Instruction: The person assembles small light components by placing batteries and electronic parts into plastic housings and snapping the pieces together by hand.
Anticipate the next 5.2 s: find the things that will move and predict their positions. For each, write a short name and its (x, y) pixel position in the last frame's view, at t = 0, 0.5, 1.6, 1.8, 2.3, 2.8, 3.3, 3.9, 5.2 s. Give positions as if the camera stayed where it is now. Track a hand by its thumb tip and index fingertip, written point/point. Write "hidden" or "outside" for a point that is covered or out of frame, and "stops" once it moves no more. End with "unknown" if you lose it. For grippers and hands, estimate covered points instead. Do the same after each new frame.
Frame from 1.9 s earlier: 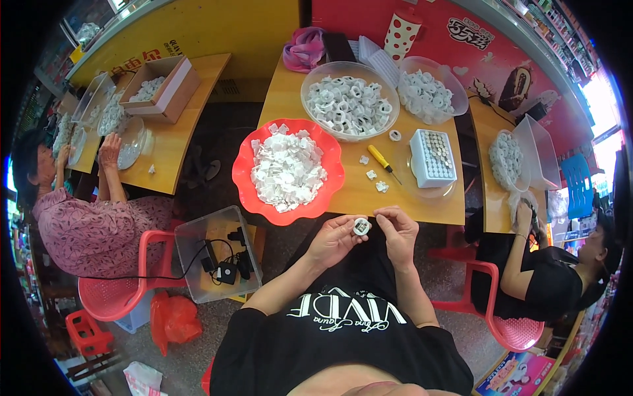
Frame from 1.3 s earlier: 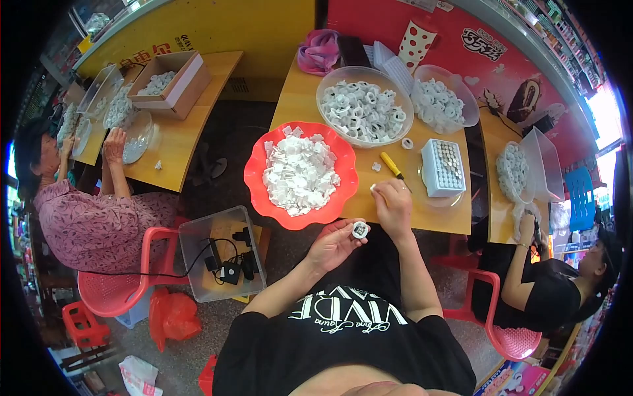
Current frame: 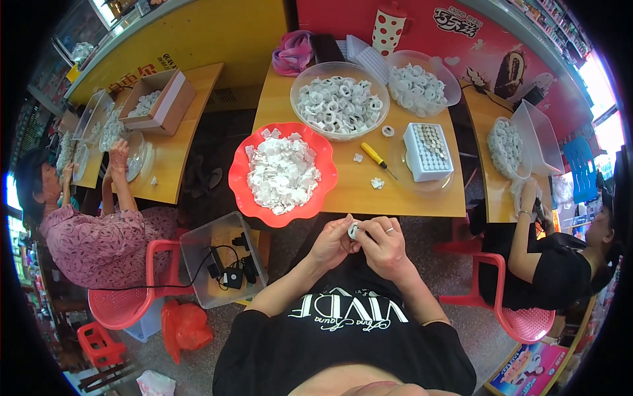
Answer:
left hand: (346, 216)/(361, 225) (347, 220)/(361, 227) (360, 230)/(369, 223) (360, 231)/(368, 222) (360, 231)/(367, 221) (358, 233)/(353, 227) stops
right hand: (364, 244)/(361, 232) (363, 244)/(358, 231) (369, 232)/(373, 219) (365, 233)/(370, 221) (364, 232)/(371, 223) (365, 231)/(369, 226) (368, 236)/(372, 233) (368, 231)/(370, 228) (383, 108)/(379, 103)

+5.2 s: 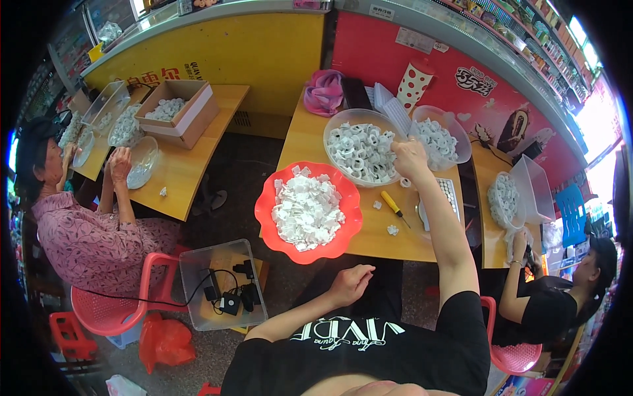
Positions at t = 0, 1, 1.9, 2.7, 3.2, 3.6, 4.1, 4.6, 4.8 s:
left hand: (371, 277)/(373, 269) (373, 261)/(384, 253) (369, 260)/(379, 252) (372, 267)/(381, 258) (370, 268)/(380, 259) (371, 266)/(380, 258) (371, 265)/(381, 257) (372, 270)/(381, 262) (372, 273)/(381, 265)
right hand: (401, 158)/(398, 154) (427, 243)/(430, 242) (434, 234)/(437, 235) (386, 271)/(388, 268) (394, 262)/(396, 260) (453, 209)/(454, 204) (413, 253)/(418, 251) (386, 276)/(387, 270) (384, 278)/(386, 273)

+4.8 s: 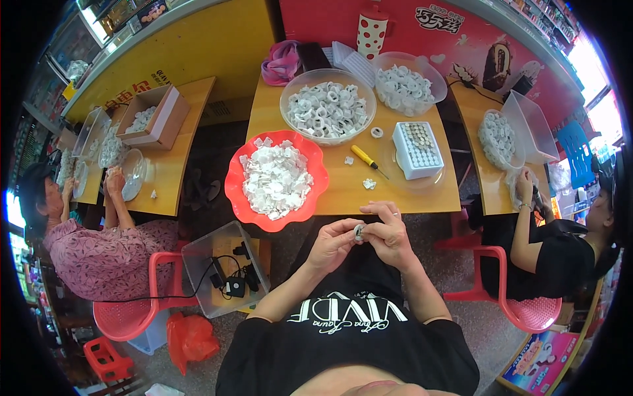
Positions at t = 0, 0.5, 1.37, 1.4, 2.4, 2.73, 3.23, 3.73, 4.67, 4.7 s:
round white plastic light housing: (359, 233) (357, 235) (345, 241) (345, 241) (358, 231) (356, 231) (353, 228) (353, 229) (349, 230) (348, 230)
small white plastic battery cover: (367, 183) (367, 183) (365, 185) (364, 185) (359, 231) (357, 231) (353, 227) (354, 228) hidden hidden
left hand: (351, 232)/(360, 222) (351, 236)/(362, 229) (347, 241)/(353, 236) (347, 242)/(353, 237) (349, 232)/(360, 223) (349, 231)/(359, 222) (351, 228)/(358, 222) (353, 228)/(359, 218) (351, 237)/(347, 218) (349, 236)/(343, 216)
right hand: (365, 236)/(364, 230) (359, 234)/(364, 233) (369, 187)/(372, 187) (368, 186)/(371, 186) (364, 233)/(364, 229) (363, 234)/(363, 231) (356, 233)/(358, 225) (360, 229)/(363, 220) (356, 237)/(358, 233) (356, 237)/(358, 233)

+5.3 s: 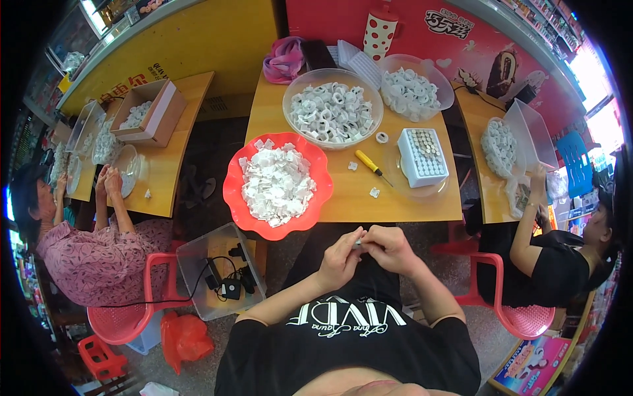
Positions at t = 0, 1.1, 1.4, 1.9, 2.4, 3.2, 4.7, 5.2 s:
round white plastic light housing: hidden hidden (359, 127) (371, 226) (361, 203) (359, 193) (362, 203) (363, 200)
left hand: (358, 250)/(362, 230) (365, 257)/(369, 244) (365, 254)/(368, 243) (364, 231)/(370, 209) (358, 212)/(363, 195) (351, 195)/(363, 184) (355, 204)/(368, 194) (354, 201)/(366, 189)
right hand: (367, 242)/(367, 240) (365, 123)/(360, 120) (362, 128)/(359, 124) (382, 221)/(376, 217) (435, 169)/(436, 166) (420, 167)/(418, 160) (371, 204)/(372, 200) (424, 154)/(426, 150)

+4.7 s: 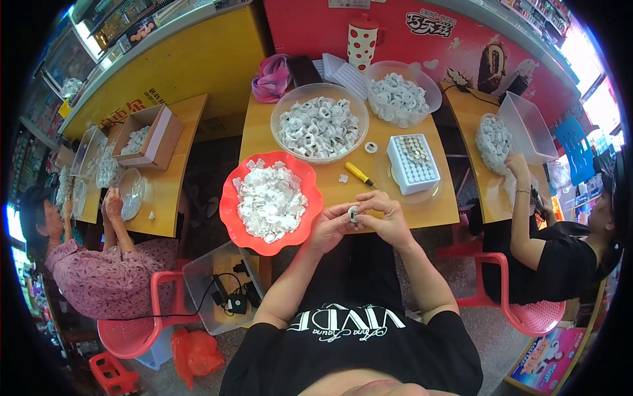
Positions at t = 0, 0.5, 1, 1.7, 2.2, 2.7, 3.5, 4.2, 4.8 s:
round white plastic light housing: (354, 214) (355, 210) (356, 211) (356, 215) (356, 217) (355, 221) (350, 243) (354, 244) (344, 232)
left hand: (347, 215)/(360, 204) (346, 212)/(357, 200) (346, 211)/(359, 202) (350, 213)/(361, 208) (350, 214)/(362, 210) (354, 222)/(361, 217) (352, 240)/(359, 243) (352, 239)/(361, 240) (338, 231)/(351, 224)
right hand: (362, 214)/(363, 210) (414, 160)/(416, 155) (369, 215)/(369, 211) (362, 218)/(361, 215) (362, 219)/(361, 217) (359, 225)/(372, 226) (354, 252)/(364, 248) (359, 248)/(362, 247) (366, 219)/(363, 213)

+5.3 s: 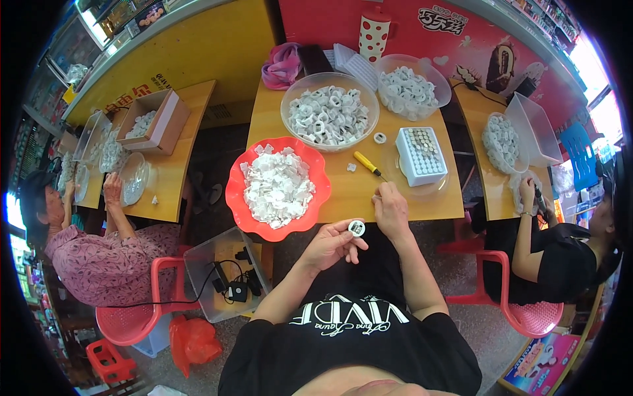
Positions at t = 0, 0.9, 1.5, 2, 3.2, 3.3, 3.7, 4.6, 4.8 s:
small white plastic battery cover: (376, 197) (358, 237) (358, 238) (359, 240) (363, 232) (363, 232) (363, 231) hidden hidden
left hand: (348, 232)/(364, 222) (349, 230)/(362, 228) (349, 231)/(362, 230) (351, 233)/(363, 233) (361, 234)/(369, 225) (362, 236)/(370, 225) (360, 235)/(367, 222) (359, 241)/(356, 238) (359, 240)/(353, 237)
right hand: (377, 198)/(379, 195) (365, 242)/(364, 240) (365, 242)/(363, 240) (361, 247)/(360, 238) (367, 238)/(369, 218) (367, 237)/(370, 217) (366, 235)/(370, 218) (369, 239)/(370, 235) (369, 238)/(369, 233)

